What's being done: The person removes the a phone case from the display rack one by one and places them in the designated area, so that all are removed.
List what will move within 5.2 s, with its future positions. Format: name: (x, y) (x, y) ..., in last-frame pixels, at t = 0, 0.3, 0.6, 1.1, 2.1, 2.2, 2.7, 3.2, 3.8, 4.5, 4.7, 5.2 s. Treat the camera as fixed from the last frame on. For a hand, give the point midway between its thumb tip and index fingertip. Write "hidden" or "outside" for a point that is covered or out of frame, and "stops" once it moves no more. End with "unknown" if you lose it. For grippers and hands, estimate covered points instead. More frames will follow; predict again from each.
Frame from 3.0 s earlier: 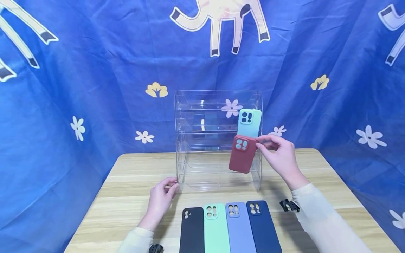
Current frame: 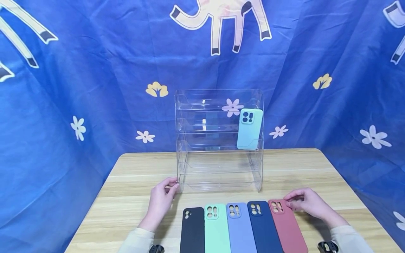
mint green phone case: (250, 129) (250, 129) (250, 129) (250, 129) (250, 129) (249, 129) (250, 130) (250, 129) (247, 127) (246, 127) (245, 128) (244, 142)
right hand: (276, 203) (272, 195) (268, 176) (261, 137) (250, 113) (250, 113) (251, 115) (252, 116) (252, 115) (253, 116) (253, 117) (250, 128)

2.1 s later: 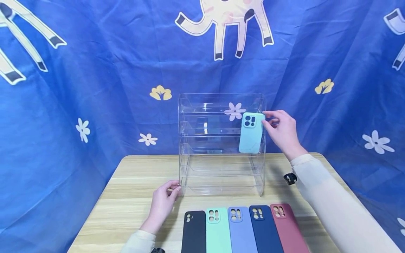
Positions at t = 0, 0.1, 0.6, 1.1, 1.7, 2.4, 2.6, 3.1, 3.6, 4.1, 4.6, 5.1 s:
mint green phone case: (252, 133) (252, 133) (252, 134) (253, 133) (249, 130) (248, 130) (247, 132) (246, 145) (251, 158) (262, 163) (272, 170) (284, 178)
right hand: (253, 116) (252, 117) (253, 118) (254, 119) (254, 119) (256, 119) (256, 121) (252, 132) (255, 142) (267, 147) (277, 154) (289, 162)

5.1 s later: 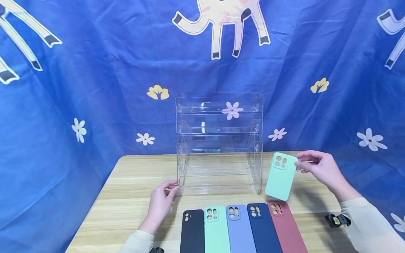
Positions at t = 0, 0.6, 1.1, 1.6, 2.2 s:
mint green phone case: (281, 176) (300, 189) (313, 208) (311, 220) (309, 225)
right hand: (285, 160) (304, 172) (314, 188) (307, 196) (298, 203)

